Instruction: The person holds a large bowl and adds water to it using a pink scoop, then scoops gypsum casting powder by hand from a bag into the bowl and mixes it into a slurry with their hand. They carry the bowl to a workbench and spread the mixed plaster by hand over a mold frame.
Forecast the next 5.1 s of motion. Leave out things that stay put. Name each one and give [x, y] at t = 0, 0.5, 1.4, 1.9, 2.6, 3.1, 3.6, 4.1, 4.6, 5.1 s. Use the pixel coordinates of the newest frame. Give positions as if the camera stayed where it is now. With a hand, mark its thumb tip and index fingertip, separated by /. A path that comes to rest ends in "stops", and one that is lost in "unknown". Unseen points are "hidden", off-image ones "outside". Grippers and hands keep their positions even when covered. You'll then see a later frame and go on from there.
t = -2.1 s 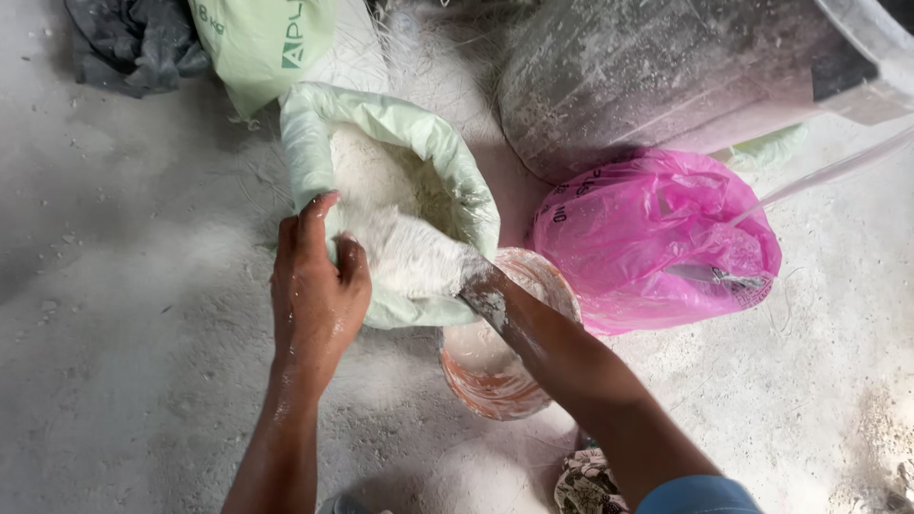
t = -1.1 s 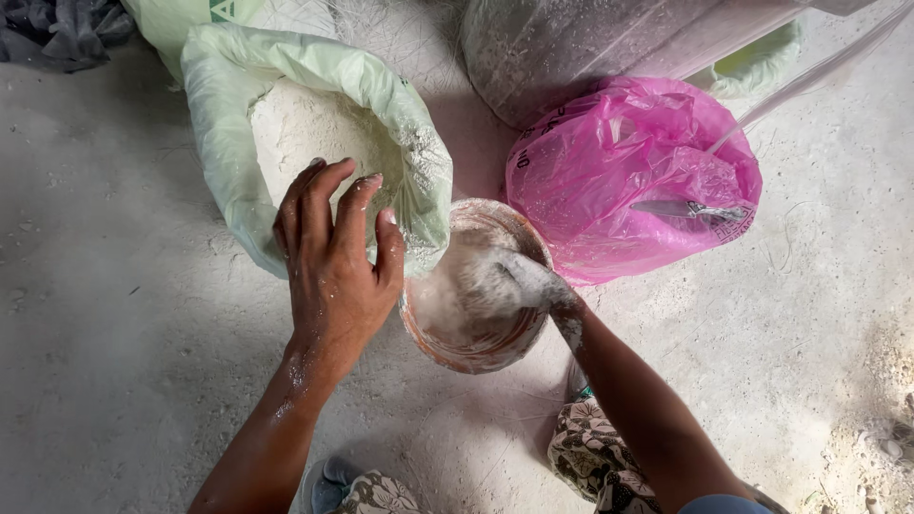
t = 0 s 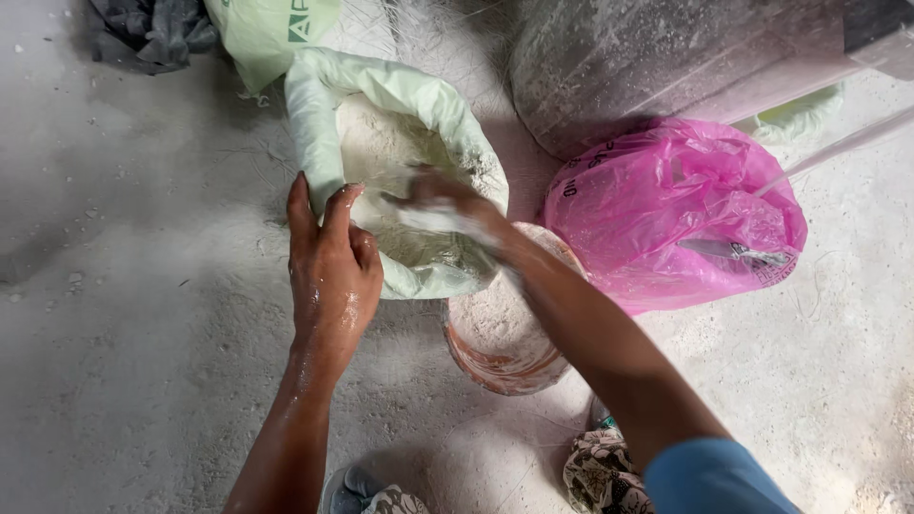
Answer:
left hand: [359, 233]/[352, 185] [354, 231]/[351, 187] [427, 255]/[424, 229] [425, 262]/[427, 240] [473, 309]/[473, 294] [453, 322]/[425, 293] [443, 327]/[432, 296] [441, 331]/[414, 294] [444, 327]/[418, 293] [445, 326]/[416, 287]
right hand: [395, 198]/[395, 189] [384, 243]/[382, 233] [508, 298]/[506, 287] [487, 313]/[484, 303] [519, 275]/[516, 264] [513, 275]/[513, 262] [450, 305]/[471, 308] [502, 297]/[512, 305] [489, 332]/[493, 333] [481, 298]/[480, 293]

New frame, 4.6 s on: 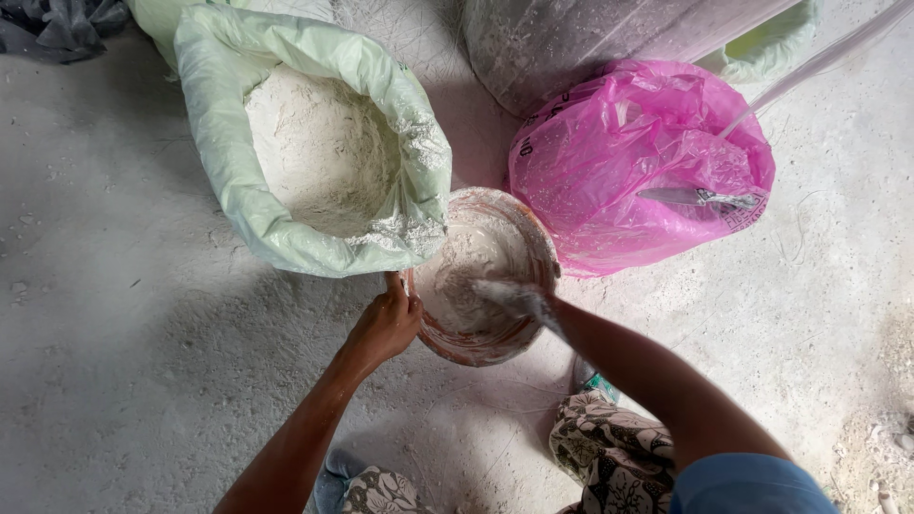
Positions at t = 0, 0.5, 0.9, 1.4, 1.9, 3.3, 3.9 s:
left hand: [416, 300]/[387, 268] [416, 299]/[383, 262] [416, 297]/[386, 264] [417, 296]/[387, 262] [416, 299]/[388, 265] [387, 161]/[372, 101] [343, 143]/[364, 146]
right hand: [467, 302]/[473, 303] [454, 268]/[454, 263] [436, 272]/[442, 265] [426, 275]/[429, 269] [459, 269]/[460, 263] [474, 265]/[464, 253] [481, 253]/[464, 233]

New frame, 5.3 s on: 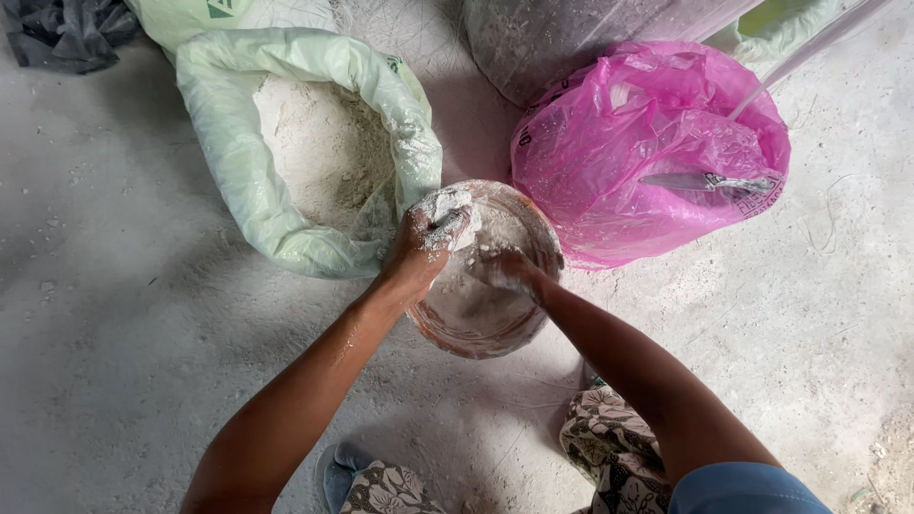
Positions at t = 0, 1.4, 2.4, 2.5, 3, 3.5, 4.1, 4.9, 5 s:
left hand: [467, 212]/[475, 210] [478, 205]/[485, 204] [491, 220]/[508, 188] [495, 211]/[513, 192] [479, 254]/[488, 243] [478, 265]/[488, 241] [463, 306]/[467, 279] [456, 320]/[443, 304] [457, 320]/[447, 306]
right hand: [460, 280]/[461, 252] [455, 290]/[455, 266] [450, 275]/[453, 257] [452, 280]/[455, 261] [434, 271]/[437, 256] [470, 273]/[473, 263] [454, 271]/[458, 262] [453, 289]/[453, 280] [472, 285]/[472, 277]

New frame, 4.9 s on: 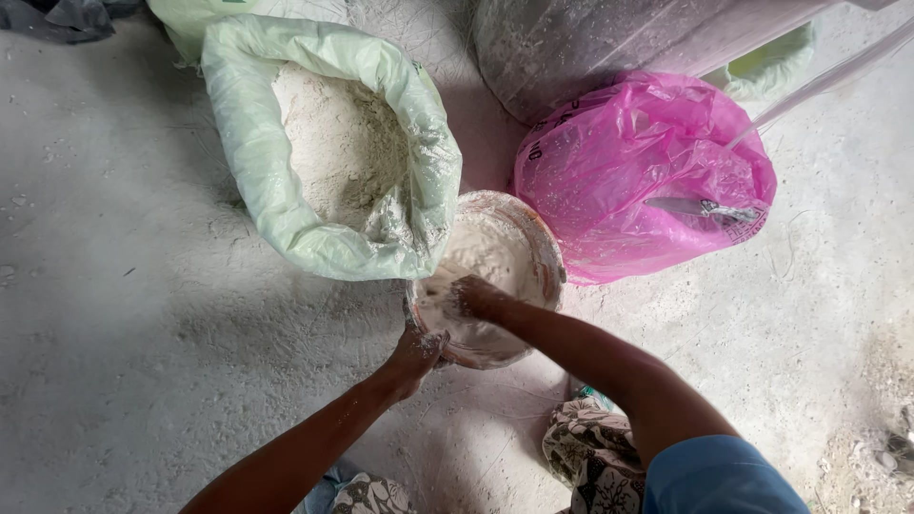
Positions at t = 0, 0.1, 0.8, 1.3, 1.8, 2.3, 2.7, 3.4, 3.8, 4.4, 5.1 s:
plaster-coated orange mixing bowl: [486, 280] [486, 280] [486, 280] [481, 277] [526, 330] outside outside outside outside outside outside
left hand: [446, 332]/[432, 315] [446, 332]/[435, 317] [453, 330]/[445, 325] [446, 322]/[431, 305] [464, 353]/[473, 355] [879, 299]/[825, 284] outside outside outside outside outside
right hand: [440, 300]/[440, 290] [458, 297]/[458, 289] [456, 294]/[458, 286] [441, 297]/[443, 288] [471, 322]/[468, 319] [810, 357]/[775, 360] outside outside outside outside outside

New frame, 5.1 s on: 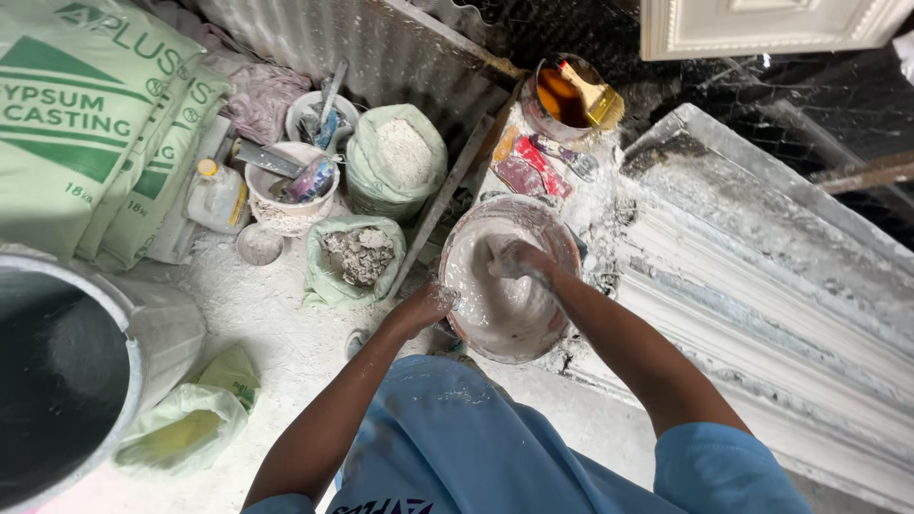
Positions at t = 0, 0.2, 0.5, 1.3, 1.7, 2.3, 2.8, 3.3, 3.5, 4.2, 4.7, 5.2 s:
plaster-coated orange mixing bowl: [510, 280] [505, 278] [501, 276] [498, 267] [481, 256] [489, 256] [491, 267] [491, 262] [492, 264] stops
left hand: [458, 295]/[460, 296] [452, 292]/[454, 289] [443, 290]/[447, 287] [439, 278]/[438, 278] [418, 274]/[404, 276] [435, 283]/[400, 275] [437, 286]/[414, 271] [444, 285]/[413, 271] [444, 289]/[405, 277] [452, 294]/[400, 282] [447, 294]/[409, 281] [445, 295]/[401, 279]
right hand: [492, 265]/[493, 259] [486, 255]/[485, 250] [505, 244]/[502, 241] [477, 248]/[488, 241] [453, 268]/[457, 258] [476, 260]/[480, 259] [492, 285]/[488, 283] [478, 288]/[478, 286] [488, 270]/[490, 269] [469, 252]/[467, 248] [474, 298]/[449, 257] [465, 287]/[441, 250]

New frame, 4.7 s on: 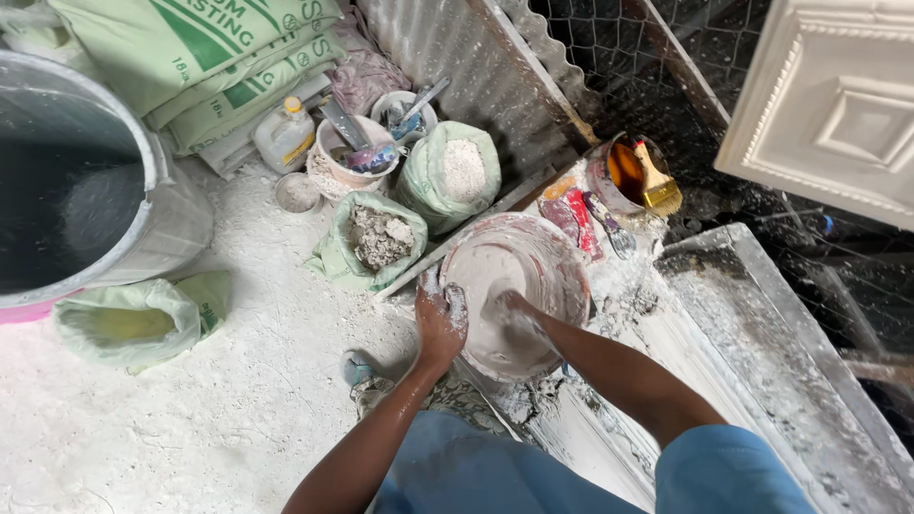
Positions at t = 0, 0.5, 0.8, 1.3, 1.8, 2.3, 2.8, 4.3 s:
right hand: [480, 324]/[475, 275] [477, 311]/[470, 266] [488, 313]/[478, 269] [484, 319]/[472, 279] [487, 320]/[473, 283] [491, 323]/[477, 288] [487, 333]/[466, 306] [478, 320]/[468, 293]

